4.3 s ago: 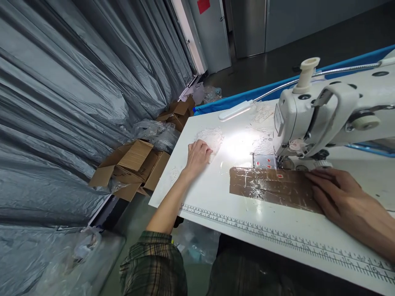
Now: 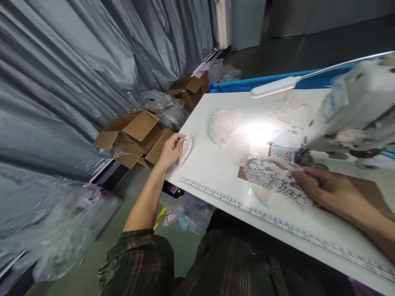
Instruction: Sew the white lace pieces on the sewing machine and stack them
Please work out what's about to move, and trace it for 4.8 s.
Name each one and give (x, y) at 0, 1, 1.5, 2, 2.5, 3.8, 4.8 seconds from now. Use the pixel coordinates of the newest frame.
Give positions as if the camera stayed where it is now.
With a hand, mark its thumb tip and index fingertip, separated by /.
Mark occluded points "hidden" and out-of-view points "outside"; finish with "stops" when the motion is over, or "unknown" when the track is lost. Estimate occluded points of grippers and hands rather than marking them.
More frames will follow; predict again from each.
white lace piece: (275, 181) (277, 170) (284, 174) (285, 168) (289, 176) (286, 167) (288, 165)
small bunch of white lace pieces: (185, 150) (200, 145) stops
left hand: (183, 139)/(185, 139) (283, 149)/(282, 144) (300, 176)/(296, 171) (297, 177)/(295, 175) (296, 170)/(304, 169) (289, 172)/(290, 175) (289, 175)/(293, 175)
right hand: (292, 175)/(295, 179) (307, 173)/(306, 176) (305, 173)/(305, 176) (302, 176)/(305, 175) (302, 177)/(297, 175) (314, 172)/(299, 159) (306, 183)/(289, 175)

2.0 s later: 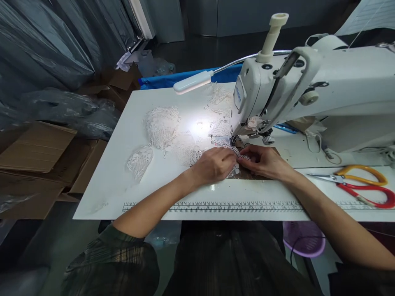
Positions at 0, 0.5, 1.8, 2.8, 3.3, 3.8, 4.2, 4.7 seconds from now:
left hand: (235, 164)/(233, 162) (232, 158)/(237, 155) (229, 161)/(230, 163) (229, 164)/(232, 163) (226, 157)/(230, 154) (226, 158)/(231, 154) (229, 157)/(231, 152) (228, 155)/(233, 151)
right hand: (238, 162)/(239, 159) (238, 162)/(234, 161) (244, 155)/(233, 147) (241, 166)/(230, 163) (241, 166)/(230, 164) (242, 166)/(230, 164) (241, 165)/(230, 161) (240, 164)/(229, 160)

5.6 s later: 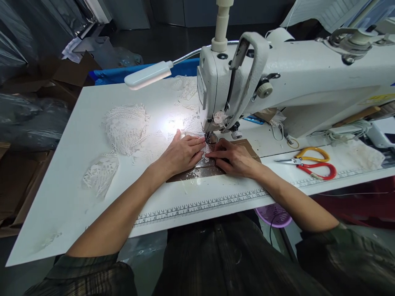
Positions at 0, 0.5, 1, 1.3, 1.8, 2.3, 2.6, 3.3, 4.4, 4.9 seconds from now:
white lace piece: (199, 148) (199, 146) (199, 141) (200, 144) (199, 142) (193, 133) (201, 138) (193, 151) (192, 156) (195, 155)
blue thread snips: (253, 120) (253, 120) (253, 120) (253, 120) (253, 120) (253, 120) (256, 120) (243, 152) (213, 143) (231, 153)
left hand: (203, 152)/(208, 149) (203, 150)/(207, 144) (204, 146)/(208, 141) (200, 142)/(202, 140) (202, 155)/(202, 156) (199, 153)/(213, 154) (211, 148)/(207, 145) (209, 146)/(203, 139) (206, 145)/(199, 133) (201, 145)/(199, 141)
right hand: (216, 160)/(204, 157) (216, 157)/(205, 154) (218, 151)/(209, 146) (226, 143)/(223, 146) (239, 144)/(232, 142) (294, 165)/(287, 154) (268, 136)/(259, 128) (237, 153)/(237, 151) (207, 143)/(211, 142) (224, 153)/(226, 148)

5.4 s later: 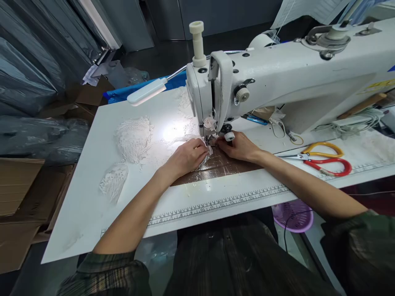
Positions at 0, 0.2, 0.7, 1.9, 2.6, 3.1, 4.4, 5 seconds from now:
white lace piece: (201, 155) (201, 153) (195, 155) (198, 151) (199, 148) (199, 146) (195, 143) (194, 142)
left hand: (207, 153)/(207, 153) (204, 150)/(205, 150) (199, 143)/(194, 145) (204, 150)/(204, 143) (207, 152)/(208, 154) (207, 152)/(206, 153) (205, 157)/(207, 157) (204, 159)/(207, 157)
right hand: (220, 144)/(217, 146) (219, 149)/(212, 148) (217, 156)/(206, 151) (217, 156)/(207, 153) (223, 147)/(214, 148) (219, 152)/(209, 149) (219, 154)/(209, 153) (218, 156)/(207, 153)

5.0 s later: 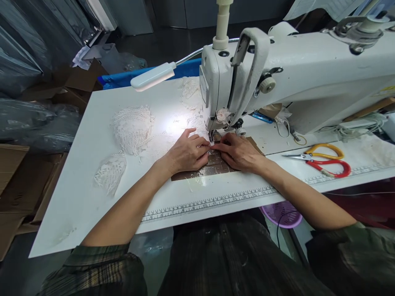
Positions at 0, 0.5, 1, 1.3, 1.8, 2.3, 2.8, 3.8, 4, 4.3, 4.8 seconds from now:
white lace piece: (199, 136) (198, 129) (198, 121) (198, 120) (195, 116) (202, 123) stops
white lace piece: hidden hidden hidden hidden hidden (169, 153) (190, 167) (232, 198) (209, 188) (204, 168) (211, 162)
left hand: (208, 154)/(210, 152) (207, 153)/(210, 146) (209, 152)/(210, 143) (209, 152)/(209, 141) (207, 145)/(204, 140) (181, 143)/(177, 145) (198, 181)/(194, 182) (232, 201)/(226, 191) (200, 173)/(196, 162) (186, 140)/(186, 133) (193, 123)/(193, 129)
right hand: (221, 152)/(210, 148) (220, 152)/(212, 147) (228, 134)/(226, 143) (229, 141)/(227, 141) (236, 144)/(229, 141) (235, 150)/(226, 142) (234, 150)/(225, 143) (227, 179)/(206, 167) (219, 193)/(205, 186) (213, 157)/(205, 152) (218, 146)/(219, 157)

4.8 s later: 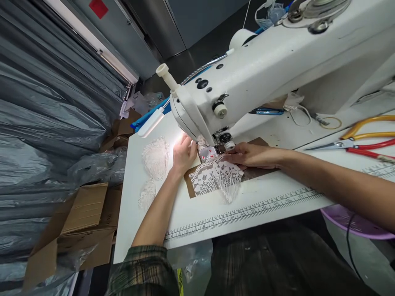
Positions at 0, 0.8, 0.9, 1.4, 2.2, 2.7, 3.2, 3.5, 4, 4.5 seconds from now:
white lace piece: (217, 177) (217, 180) (216, 179) (217, 181) (212, 169) (210, 164) (210, 162) stops
left hand: (196, 142)/(199, 146) (218, 170)/(221, 168) (220, 168)/(221, 166) (218, 171)/(217, 164) (212, 166)/(209, 162) (217, 174)/(219, 173) (215, 172)/(216, 174) (214, 172)/(216, 174) (215, 173)/(218, 174) (216, 173)/(219, 174)
right hand: (219, 161)/(227, 169) (232, 148)/(235, 152) (232, 149)/(234, 153) (221, 172)/(222, 172) (227, 158)/(224, 155) (226, 162)/(218, 157) (230, 159)/(220, 158) (230, 163)/(218, 159) (230, 163)/(219, 159) (234, 170)/(221, 171)

